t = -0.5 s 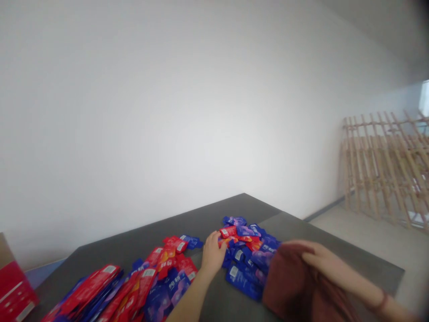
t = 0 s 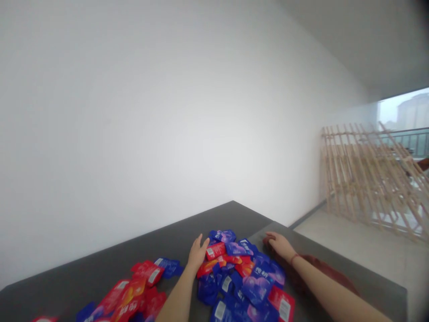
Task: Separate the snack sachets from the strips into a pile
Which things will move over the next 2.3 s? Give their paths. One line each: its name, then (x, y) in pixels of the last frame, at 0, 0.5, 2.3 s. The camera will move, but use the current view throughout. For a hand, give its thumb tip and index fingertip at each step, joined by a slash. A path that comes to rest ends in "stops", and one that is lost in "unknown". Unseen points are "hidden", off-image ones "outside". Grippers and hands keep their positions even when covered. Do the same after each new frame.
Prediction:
brown cloth: (318, 272) (318, 275) outside
small pile of blue and red sachets: (244, 277) (248, 279) (266, 310)
left hand: (208, 239)/(203, 235) (228, 248)/(227, 242) unknown
right hand: (262, 232)/(262, 228) (273, 248)/(262, 243) outside

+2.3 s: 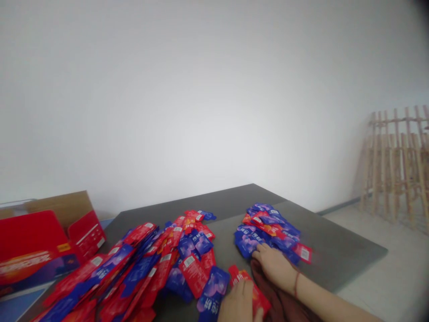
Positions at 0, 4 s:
brown cloth: (283, 301) (300, 291)
right hand: (259, 259)/(257, 264) (258, 274)/(250, 278)

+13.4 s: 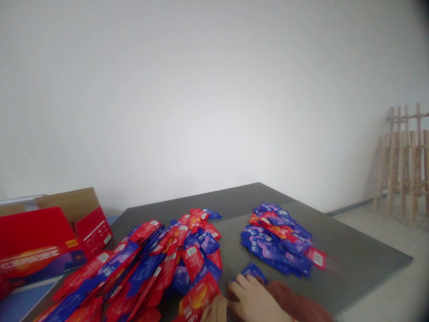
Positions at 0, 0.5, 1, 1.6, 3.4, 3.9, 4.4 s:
brown cloth: (296, 302) (309, 294) (307, 299) (310, 296) (294, 297) (310, 299) (305, 292)
blue sachet: (251, 276) (245, 286) (242, 287) (243, 288) (231, 299) (243, 293) (248, 292)
right hand: (230, 309)/(233, 305) (264, 276)/(257, 279) (249, 299)/(247, 298) (255, 282)/(245, 277) (235, 291)/(235, 295) (260, 286)/(253, 287) (265, 276)/(254, 275)

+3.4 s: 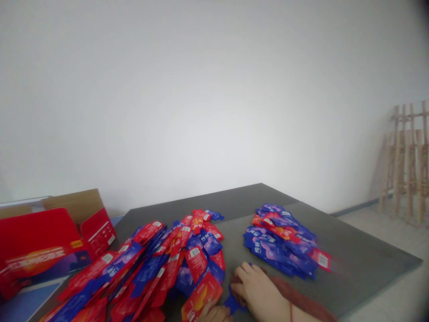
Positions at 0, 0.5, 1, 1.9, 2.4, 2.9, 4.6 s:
brown cloth: (298, 298) (315, 300) (309, 293) (275, 307) (298, 308) (315, 301) (317, 298)
blue sachet: (234, 300) (247, 293) (252, 292) hidden hidden hidden hidden
blue sachet with barcode: hidden hidden hidden (217, 276) (223, 285) stops
right hand: (238, 292)/(238, 296) (264, 286)/(257, 287) (268, 276)/(258, 276) (274, 311)/(253, 300) (270, 267)/(264, 266) (255, 291)/(254, 293) (267, 287)/(261, 289)

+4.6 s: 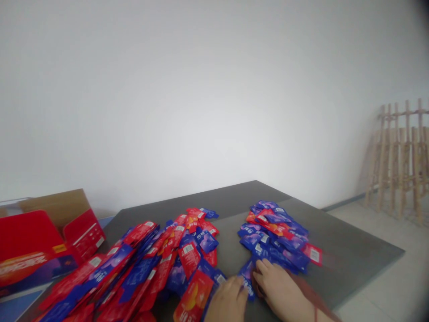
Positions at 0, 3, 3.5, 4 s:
brown cloth: (308, 292) (321, 304) (312, 293) (310, 303)
blue sachet: (249, 278) (249, 293) (250, 296) (243, 298)
left hand: (243, 295)/(247, 287) outside/(234, 298) unknown
right hand: (261, 284)/(255, 286) (266, 298)/(260, 300) (265, 278)/(260, 282) (259, 304)/(254, 307)

